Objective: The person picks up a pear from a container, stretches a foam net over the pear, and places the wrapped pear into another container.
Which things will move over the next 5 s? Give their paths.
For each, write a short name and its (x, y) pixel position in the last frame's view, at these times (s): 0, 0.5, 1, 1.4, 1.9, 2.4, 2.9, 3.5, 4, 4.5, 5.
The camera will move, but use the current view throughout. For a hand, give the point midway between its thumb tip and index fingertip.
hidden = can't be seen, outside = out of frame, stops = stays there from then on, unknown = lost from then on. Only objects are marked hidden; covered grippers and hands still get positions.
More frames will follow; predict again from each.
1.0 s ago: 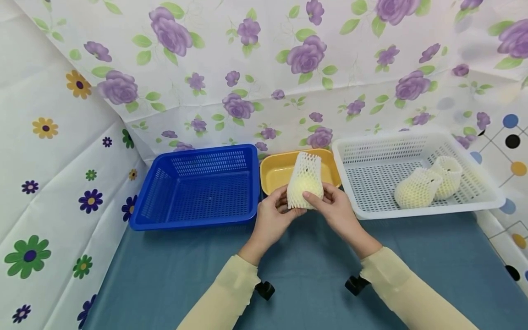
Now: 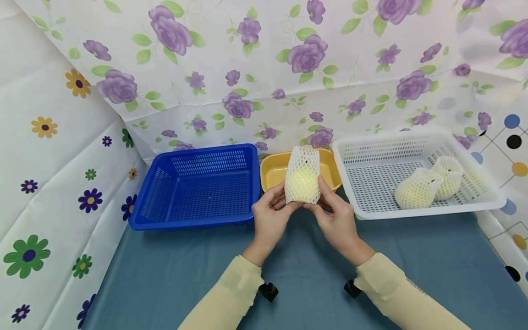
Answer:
left hand: (290, 190) (291, 198) (293, 203) (289, 192) (291, 187) (292, 187) (296, 185) (289, 187) (291, 188) stops

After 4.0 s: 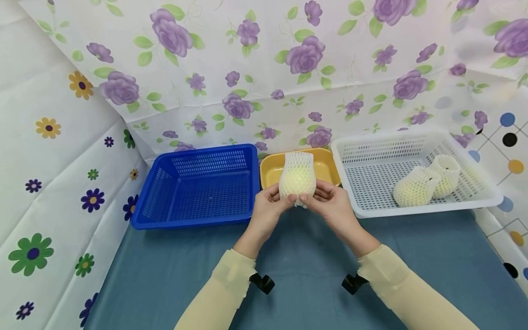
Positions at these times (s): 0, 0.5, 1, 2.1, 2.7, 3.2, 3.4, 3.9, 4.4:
yellow pear in white foam net: (297, 181) (297, 180) (305, 177) (338, 168) (383, 158) (385, 167) (382, 172) (379, 178) (372, 187)
left hand: (290, 186) (289, 185) (293, 186) (312, 181) (330, 192) (346, 194) stops
right hand: (300, 186) (302, 187) (308, 184) (331, 174) (372, 163) (377, 171) (376, 175) (374, 181) (369, 187)

